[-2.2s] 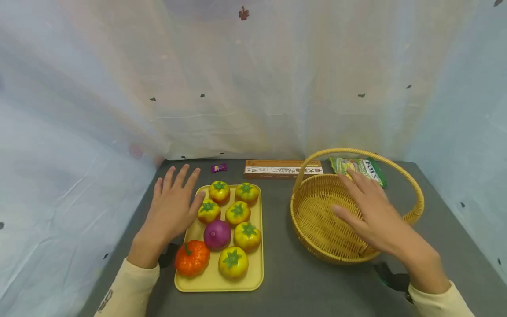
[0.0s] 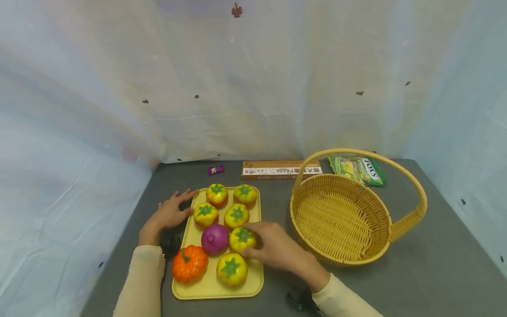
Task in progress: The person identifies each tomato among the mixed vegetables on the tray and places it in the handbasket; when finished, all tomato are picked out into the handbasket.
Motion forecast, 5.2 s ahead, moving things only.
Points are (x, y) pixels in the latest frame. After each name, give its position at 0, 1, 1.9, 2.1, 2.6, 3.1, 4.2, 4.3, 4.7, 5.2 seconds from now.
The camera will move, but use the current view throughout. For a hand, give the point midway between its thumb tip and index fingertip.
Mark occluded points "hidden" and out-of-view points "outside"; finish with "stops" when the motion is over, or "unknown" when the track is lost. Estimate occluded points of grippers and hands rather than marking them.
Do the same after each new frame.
yellow-red tomato: (243, 240) (288, 210) (309, 216) (312, 214) (302, 225) stops
yellow-red tomato: (232, 269) (232, 269) (232, 269) (232, 269) (232, 269) (232, 269) (232, 269) (228, 270) (227, 270) (249, 268)
right hand: (237, 240) (286, 211) (309, 213) (312, 211) (306, 222) (285, 248) (228, 275) (226, 275) (224, 272) (246, 268)

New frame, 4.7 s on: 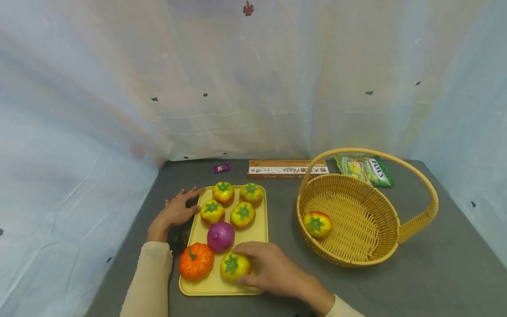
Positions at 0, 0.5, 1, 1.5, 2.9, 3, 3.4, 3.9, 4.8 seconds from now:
yellow-red tomato: (234, 268) (256, 266) (296, 254) (347, 241) (325, 232) stops
right hand: (231, 270) (253, 266) (299, 253) (351, 239) (325, 229) (323, 229) (327, 224) (309, 219) (243, 211)

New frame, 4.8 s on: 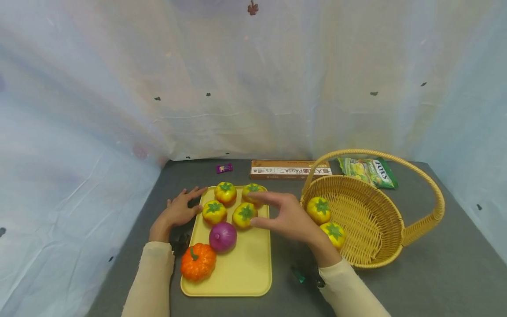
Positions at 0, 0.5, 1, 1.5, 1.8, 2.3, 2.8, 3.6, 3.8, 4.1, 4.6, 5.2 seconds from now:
yellow-red tomato: (245, 216) (248, 218) (243, 219) (242, 219) (241, 216) (255, 226) (326, 233) (363, 245) (356, 247) (344, 244) (332, 236) (333, 240)
right hand: (245, 211) (238, 215) (241, 218) (239, 217) (238, 216) (256, 225) (330, 231) (362, 242) (354, 243) (344, 241) (330, 235) (327, 235)

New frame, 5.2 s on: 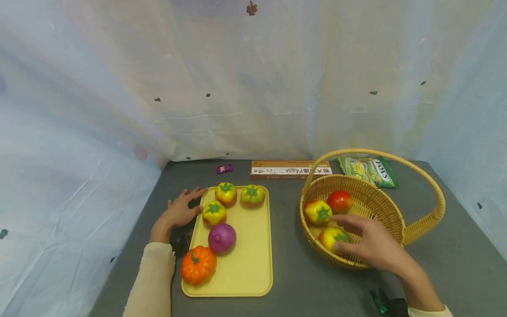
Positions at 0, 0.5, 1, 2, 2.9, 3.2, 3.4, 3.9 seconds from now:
yellow-red tomato: (253, 196) (253, 196) (253, 196) (253, 196) (250, 197) (247, 194) (243, 193) (269, 214)
right hand: (328, 234) (330, 225) (297, 210) (243, 187) (249, 194) (245, 192) (244, 192) (274, 210)

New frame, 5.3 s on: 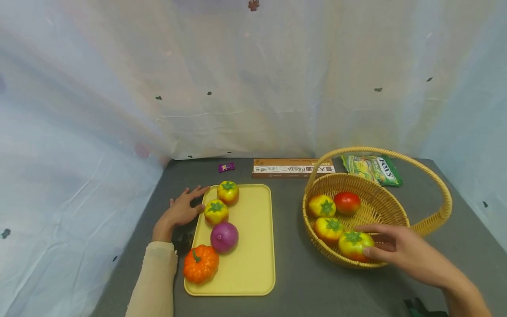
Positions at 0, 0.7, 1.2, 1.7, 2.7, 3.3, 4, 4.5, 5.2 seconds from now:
yellow-red tomato: (356, 246) (338, 237) (334, 238) stops
yellow-red tomato: (216, 212) (216, 212) (216, 212) (216, 212) (216, 212) (211, 216) (226, 213) (337, 227) (378, 242)
right hand: (356, 240) (335, 233) (344, 227) (321, 216) (214, 212) (209, 212) (226, 212) (338, 224) (373, 242)

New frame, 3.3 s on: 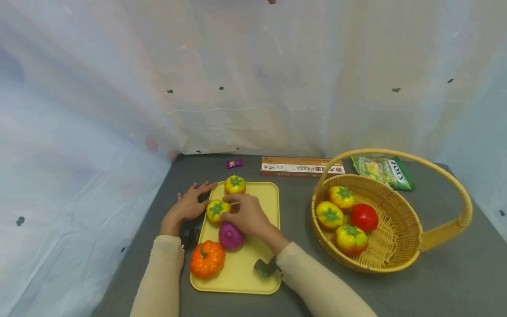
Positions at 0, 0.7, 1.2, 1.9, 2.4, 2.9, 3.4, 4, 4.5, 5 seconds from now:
yellow-red tomato: (219, 212) (235, 210) (349, 230) (391, 247) (370, 247) (361, 250) (360, 246) stops
right hand: (217, 208) (234, 209) (349, 227) (384, 247) (366, 244) (355, 243) (344, 225) (268, 194) (236, 185) (230, 183)

